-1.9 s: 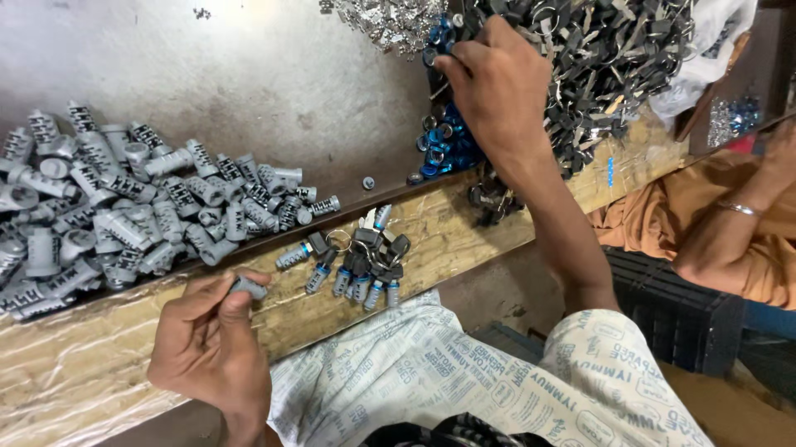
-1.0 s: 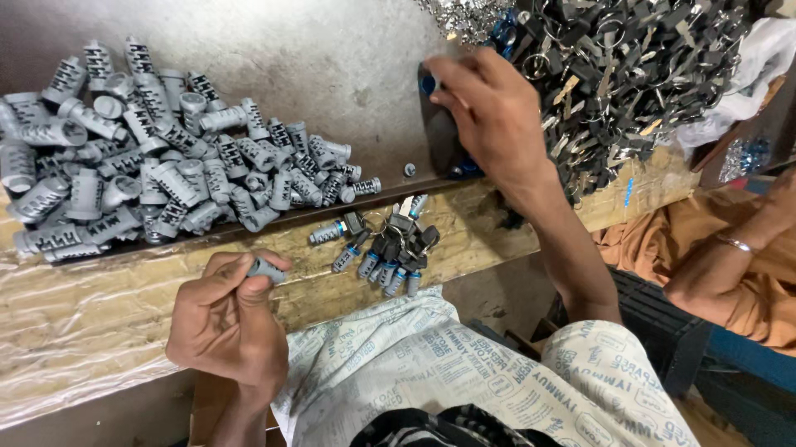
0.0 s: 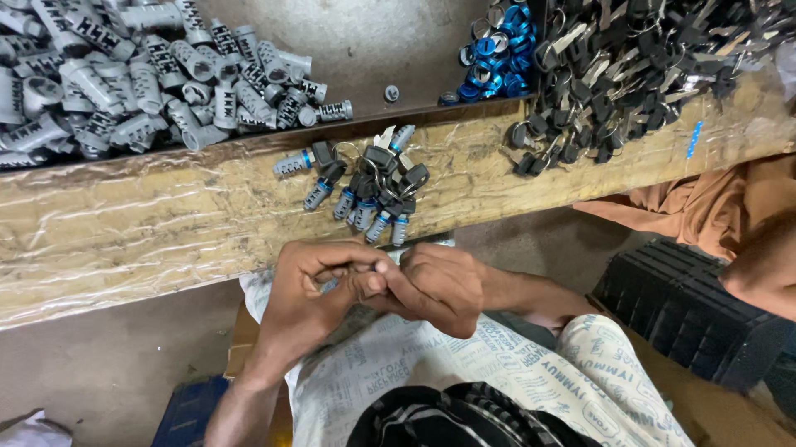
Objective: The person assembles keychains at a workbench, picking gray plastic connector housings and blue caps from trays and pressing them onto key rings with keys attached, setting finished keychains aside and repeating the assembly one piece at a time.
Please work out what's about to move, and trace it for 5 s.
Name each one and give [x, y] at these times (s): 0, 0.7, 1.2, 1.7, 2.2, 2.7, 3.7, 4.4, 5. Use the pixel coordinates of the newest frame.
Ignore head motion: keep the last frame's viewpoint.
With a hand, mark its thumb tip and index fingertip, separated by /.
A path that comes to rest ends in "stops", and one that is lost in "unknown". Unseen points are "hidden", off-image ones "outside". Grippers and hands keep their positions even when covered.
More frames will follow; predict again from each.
bunch of black keys with blue-capped cylinders: [371, 184] [347, 189] [384, 194] [377, 222] [382, 160] [370, 158] [353, 158] [336, 158] [336, 158]
gray slotted cylinder housing: [332, 230] [280, 204] [321, 213] hidden hidden hidden [320, 212] stops
blue metal cap: [337, 221] [287, 199] [329, 211] [343, 206] [343, 189] [353, 199] [328, 201] stops
left hand: [386, 281]/[391, 274] [284, 189]/[281, 176] [330, 209]/[335, 191] [335, 212]/[343, 192] [312, 199]/[334, 165] [336, 208]/[337, 181] [250, 214]/[265, 202] [240, 181]/[246, 174] [251, 177]/[257, 177]
right hand: [376, 288]/[383, 266] [367, 188]/[375, 159] [416, 190]/[411, 172] [390, 212]/[371, 194] [376, 82]/[372, 69] outside [376, 111]/[360, 55] outside outside

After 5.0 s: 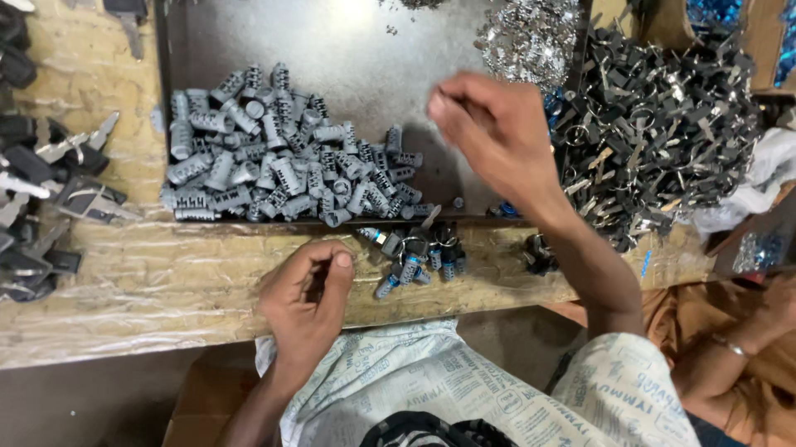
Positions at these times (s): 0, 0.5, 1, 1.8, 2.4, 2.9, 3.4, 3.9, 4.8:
tiny silver metal plate: hidden [440, 297] [419, 303] hidden hidden hidden hidden [412, 275] [431, 278]
left hand: [345, 253]/[348, 253] [432, 299]/[435, 294] [415, 294]/[411, 294] [334, 253]/[340, 257] [336, 252]/[341, 257] [327, 247]/[335, 252] [322, 252]/[328, 255] [398, 275]/[412, 274] [418, 288]/[424, 287]
right hand: [433, 106]/[432, 113] [454, 290]/[459, 288] [425, 298]/[438, 289] [306, 9]/[305, 3] [331, 28]/[311, 10] unknown

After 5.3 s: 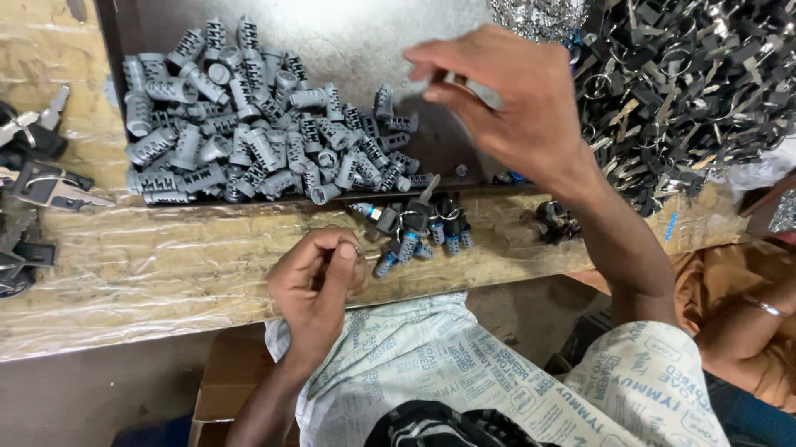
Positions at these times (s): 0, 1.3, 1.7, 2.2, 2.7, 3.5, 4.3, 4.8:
gray slotted cylinder housing: [383, 102] [446, 274] [447, 276] [445, 312] [304, 253] [290, 256] [388, 289] [412, 309]
blue metal cap: hidden hidden hidden hidden [546, 91] [507, 99] [495, 97] [421, 307]
left hand: [352, 246]/[362, 248] [429, 271]/[427, 275] [434, 271]/[426, 277] [438, 317]/[417, 308] [291, 250]/[279, 235] [274, 255]/[263, 247] [379, 284]/[371, 272] [414, 307]/[412, 297]
right hand: [420, 104]/[407, 76] [440, 275]/[454, 255] [441, 280]/[455, 259] [434, 306]/[468, 295] [556, 79]/[562, 80] [544, 101]/[522, 90] [504, 106]/[509, 99] [440, 319]/[450, 301]

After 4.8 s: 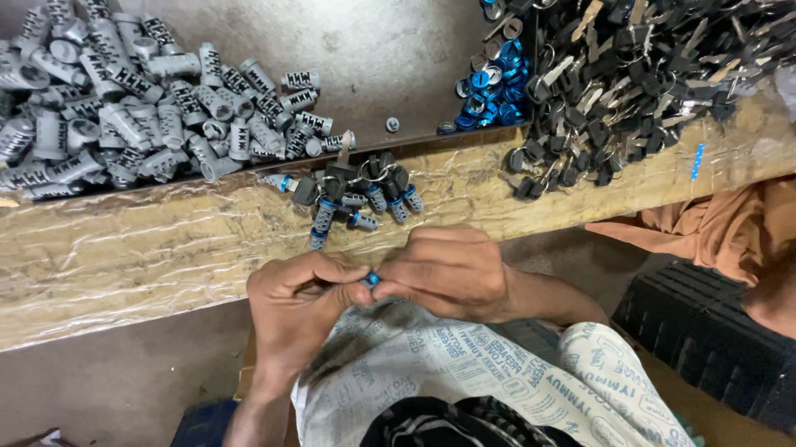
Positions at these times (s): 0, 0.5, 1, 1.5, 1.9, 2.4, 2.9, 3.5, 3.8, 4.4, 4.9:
bunch of black keys with blue-capped cylinders: [350, 191] [350, 191] [337, 196] [322, 223] [375, 220] [353, 209] [356, 198] [354, 217] stops
gray slotted cylinder housing: [363, 282] [333, 292] [239, 236] [235, 227] [265, 228] hidden hidden [336, 215] [335, 219] hidden hidden
blue metal cap: [372, 279] [362, 280] [244, 231] [239, 222] [271, 224] [325, 223] [336, 221] [349, 219] [350, 222] hidden hidden
left hand: [370, 280]/[365, 269] [385, 291]/[388, 274] [238, 227]/[246, 217] [236, 221]/[241, 205] [274, 223]/[275, 207] [329, 228]/[334, 209] [347, 225]/[350, 197] [307, 223]/[314, 198] [282, 206]/[290, 189] [382, 230]/[398, 223] [327, 209]/[342, 205]
right hand: [386, 290]/[390, 270] [362, 288]/[365, 274] [366, 163]/[388, 160] [364, 214]/[365, 193] [428, 242]/[428, 216] [370, 240]/[359, 222] [365, 208]/[353, 198] outside outside [413, 232]/[417, 218] [339, 211]/[337, 189]

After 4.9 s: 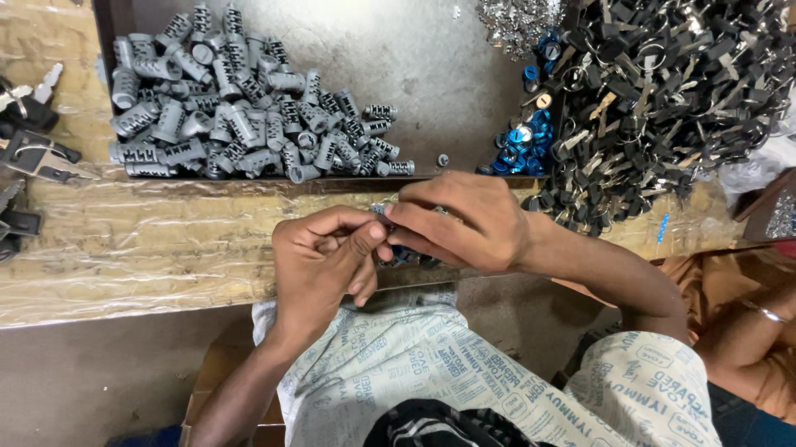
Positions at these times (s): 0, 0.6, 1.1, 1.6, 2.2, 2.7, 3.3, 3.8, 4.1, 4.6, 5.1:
bunch of black keys with blue-capped cylinders: [408, 252] [408, 252] [408, 252] [408, 252] [408, 252] [408, 252] [408, 237] [395, 235] [389, 238] [396, 229] [396, 229]
tiny silver metal plate: hidden hidden [411, 288] [325, 261] [299, 227] [297, 224] [295, 228] [298, 229] [300, 228] hidden hidden
left hand: [378, 228]/[388, 226] [357, 210]/[364, 210] [413, 291]/[407, 279] [313, 255]/[329, 256] [289, 233]/[296, 234] [284, 227]/[291, 226] [283, 231]/[290, 230] [287, 231]/[291, 232] [288, 232]/[292, 231] [304, 230]/[308, 230] [318, 230]/[318, 231]
right hand: [395, 230]/[401, 211] [448, 145]/[454, 140] [423, 299]/[424, 276] [413, 218]/[390, 219] [421, 191]/[401, 172] [414, 185]/[392, 167] [434, 195]/[407, 179] [421, 203]/[396, 185] [410, 201]/[381, 178] [448, 98]/[446, 96] outside

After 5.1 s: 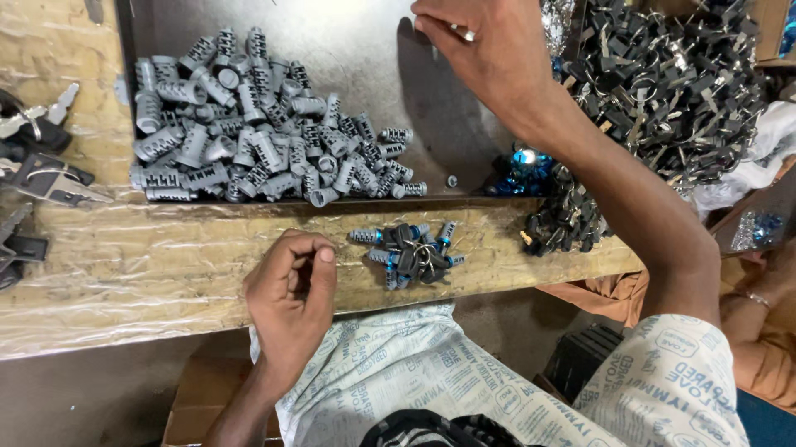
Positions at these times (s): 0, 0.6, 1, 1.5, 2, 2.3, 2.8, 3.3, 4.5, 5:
tiny silver metal plate: hidden hidden hidden hidden hidden hidden [427, 275] [416, 273] hidden [386, 283]
left hand: [329, 249]/[328, 250] [332, 251]/[327, 249] [322, 246]/[324, 247] [316, 242]/[318, 243] [324, 249]/[324, 248] [333, 247]/[337, 250] [417, 273]/[420, 274] [404, 268]/[409, 270] [343, 237]/[350, 242] [380, 282]/[390, 281]
right hand: [425, 27]/[428, 9] outside [442, 35]/[440, 50] [431, 22]/[427, 23] [385, 65]/[380, 56] [406, 121]/[405, 129] [445, 272]/[429, 272] [430, 271]/[420, 267] [333, 74]/[333, 57] [400, 293]/[412, 288]

